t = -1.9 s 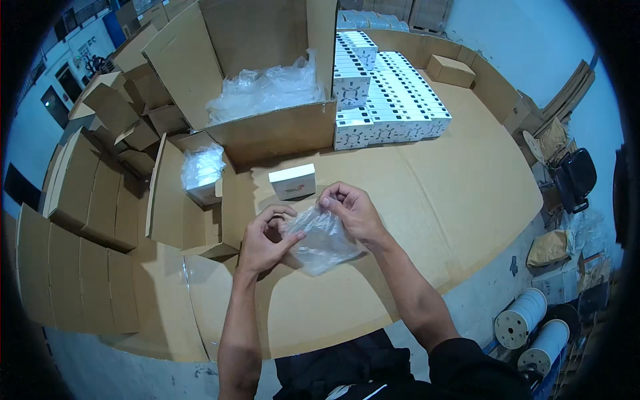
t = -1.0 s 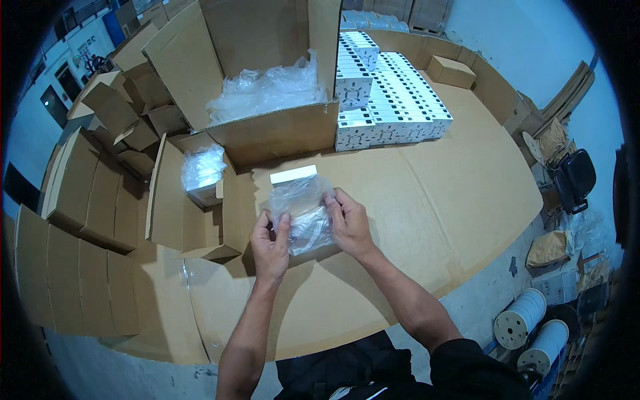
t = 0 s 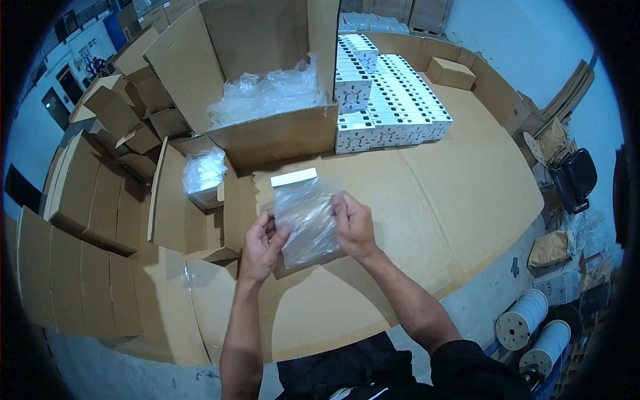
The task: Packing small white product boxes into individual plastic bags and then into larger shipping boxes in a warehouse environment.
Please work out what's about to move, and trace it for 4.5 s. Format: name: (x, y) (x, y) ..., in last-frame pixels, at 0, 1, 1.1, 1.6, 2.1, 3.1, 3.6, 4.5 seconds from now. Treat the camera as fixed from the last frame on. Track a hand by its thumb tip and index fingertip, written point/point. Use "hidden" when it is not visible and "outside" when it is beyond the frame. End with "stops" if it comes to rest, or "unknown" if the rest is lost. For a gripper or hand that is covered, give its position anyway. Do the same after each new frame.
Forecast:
left hand: (289, 226)/(285, 215) (285, 220)/(273, 212) (312, 231)/(293, 214) (306, 230)/(287, 217) (303, 226)/(283, 216) stops
right hand: (340, 195)/(336, 207) (325, 203)/(321, 217) (329, 201)/(325, 212) (309, 203)/(306, 186) (308, 199)/(311, 195) (315, 198)/(319, 189) (312, 201)/(314, 188) (308, 209)/(306, 201)

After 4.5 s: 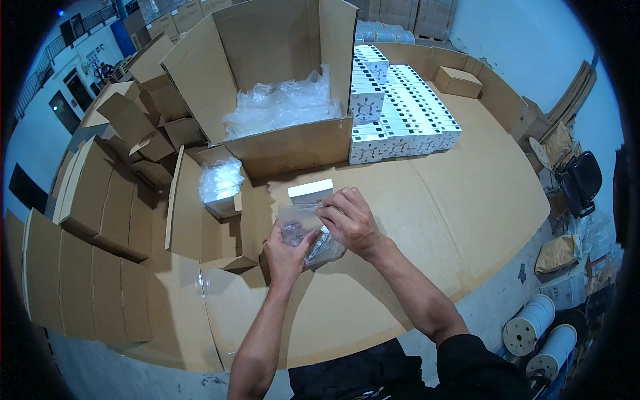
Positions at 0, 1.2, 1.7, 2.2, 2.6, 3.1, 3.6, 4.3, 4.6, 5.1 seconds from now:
small white product box: (311, 194) (311, 194) (310, 194) (327, 164) (319, 174) (322, 188) (318, 216) (310, 205) (311, 217) (312, 211)
clear plastic bag: (310, 235) (318, 229) (309, 228) (313, 230) (314, 231) (314, 229) (318, 230) (308, 214) (310, 217) (312, 209)
left hand: (317, 232)/(299, 225) (328, 246)/(306, 225) (319, 247)/(299, 225) (321, 247)/(303, 224) (322, 247)/(304, 223) (320, 246)/(302, 224) (320, 245)/(307, 225) (295, 207)/(296, 204) (294, 207)/(296, 204) (274, 206)/(289, 201)
right hand: (324, 218)/(322, 211) (326, 198)/(318, 201) (335, 203)/(323, 183) (349, 177)/(357, 171) (347, 182)/(353, 178) (349, 186)/(357, 181) (337, 199)/(342, 192) (329, 195)/(322, 193) (335, 192)/(323, 187) (344, 189)/(325, 188)

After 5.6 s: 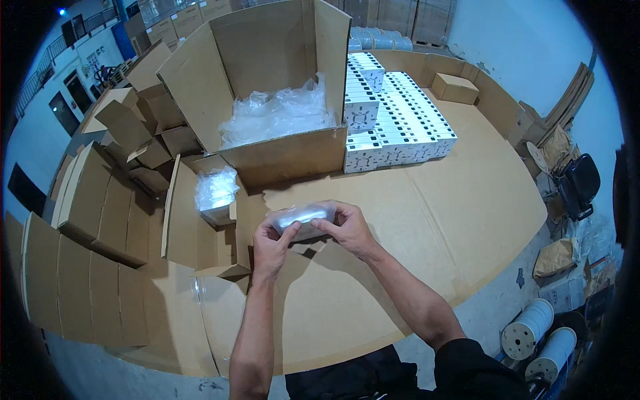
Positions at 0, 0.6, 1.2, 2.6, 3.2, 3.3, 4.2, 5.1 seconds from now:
small white product box: (305, 222) (307, 225) (305, 224) (303, 226) (217, 199) (212, 204) (217, 217) (221, 219)
clear plastic bag: (304, 220) (305, 222) (303, 222) (302, 225) (217, 198) (211, 204) (217, 215) (220, 218)
left hand: (298, 224)/(293, 211) (282, 216)/(277, 224) (282, 214)/(276, 222) (307, 227)/(300, 212) (292, 334)/(284, 314) (290, 334)/(283, 316) (290, 329)/(279, 308) (314, 276)/(305, 251)
right hand: (314, 223)/(310, 207) (323, 209)/(330, 213) (322, 224)/(312, 217) (322, 223)/(315, 210) (250, 202)/(245, 186) (242, 207)/(238, 192) (240, 211)/(230, 201) (309, 194)/(304, 176)

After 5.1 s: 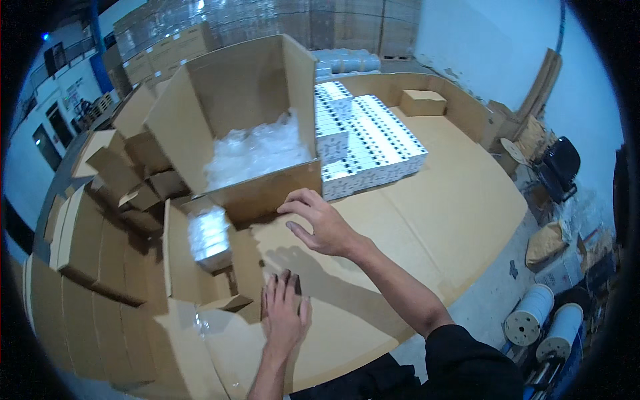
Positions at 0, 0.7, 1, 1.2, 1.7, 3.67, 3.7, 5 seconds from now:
small white product box: (342, 107) (342, 107) (341, 108) (341, 109) (343, 113) (290, 236) stops
left hand: (306, 300)/(294, 279) (296, 268)/(288, 247) (297, 269)/(289, 247) (297, 268)/(289, 247) (297, 267)/(290, 248) (280, 251)/(271, 238) (280, 252)/(271, 238) (288, 256)/(268, 237)
right hand: (291, 227)/(285, 211) (352, 113)/(349, 98) (346, 112)/(345, 97) (345, 113)/(345, 99) (352, 117)/(346, 104) (312, 241)/(313, 223) (312, 242)/(312, 223) (309, 245)/(307, 228)

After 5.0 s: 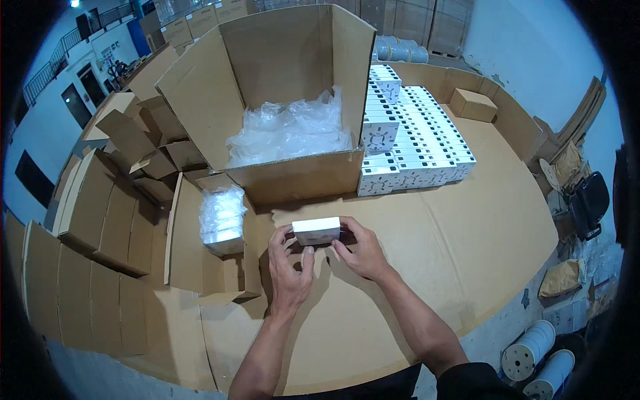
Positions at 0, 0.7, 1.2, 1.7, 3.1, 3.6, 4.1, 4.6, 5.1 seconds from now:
clear plastic bag: hidden hidden hidden (244, 74) (319, 278) (312, 278) (305, 266) (312, 268) (316, 282)
left hand: (310, 251)/(290, 227) (246, 88)/(247, 88) (250, 114)/(250, 111) (237, 61)/(235, 56) (313, 269)/(312, 262) (287, 263)/(291, 263) (290, 264)/(282, 264) (315, 277)/(310, 262) (292, 278)/(297, 256)
right hand: (335, 241)/(335, 222) (352, 244)/(345, 220) (349, 245)/(341, 224) (349, 241)/(342, 222) (322, 268)/(324, 263) (327, 268)/(330, 263) (323, 274)/(342, 275) (332, 277)/(337, 278) (343, 293)/(351, 290)

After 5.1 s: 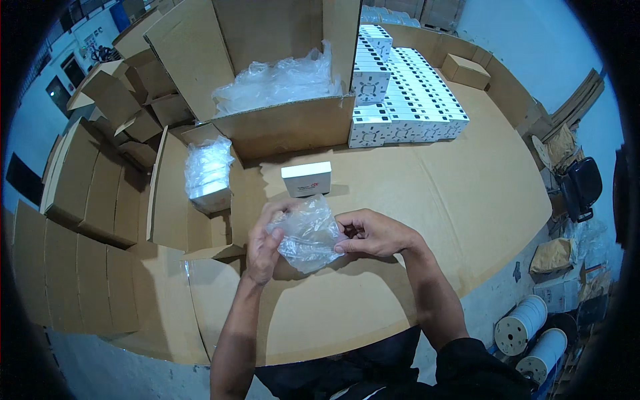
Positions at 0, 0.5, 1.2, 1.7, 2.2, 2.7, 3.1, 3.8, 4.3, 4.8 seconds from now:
clear plastic bag: (308, 234) (310, 228) (311, 232) (293, 213) (299, 220) (315, 237) (304, 233) (310, 227) (309, 224) (305, 221)
left hand: (282, 229)/(287, 207) (259, 226)/(278, 212) (299, 224)/(303, 225) (276, 217)/(280, 211) (253, 216)/(263, 221) (292, 220)/(287, 219) (268, 214)/(272, 220) (280, 217)/(286, 225) (323, 233)/(305, 215) (311, 233)/(298, 219)
right hand: (336, 247)/(344, 243) (346, 235)/(359, 232) (330, 236)/(327, 221) (326, 209)/(327, 197) (331, 204)/(331, 219) (334, 203)/(326, 203) (325, 209)/(325, 220) (341, 195)/(337, 205) (338, 197)/(337, 208) (318, 199)/(313, 178)

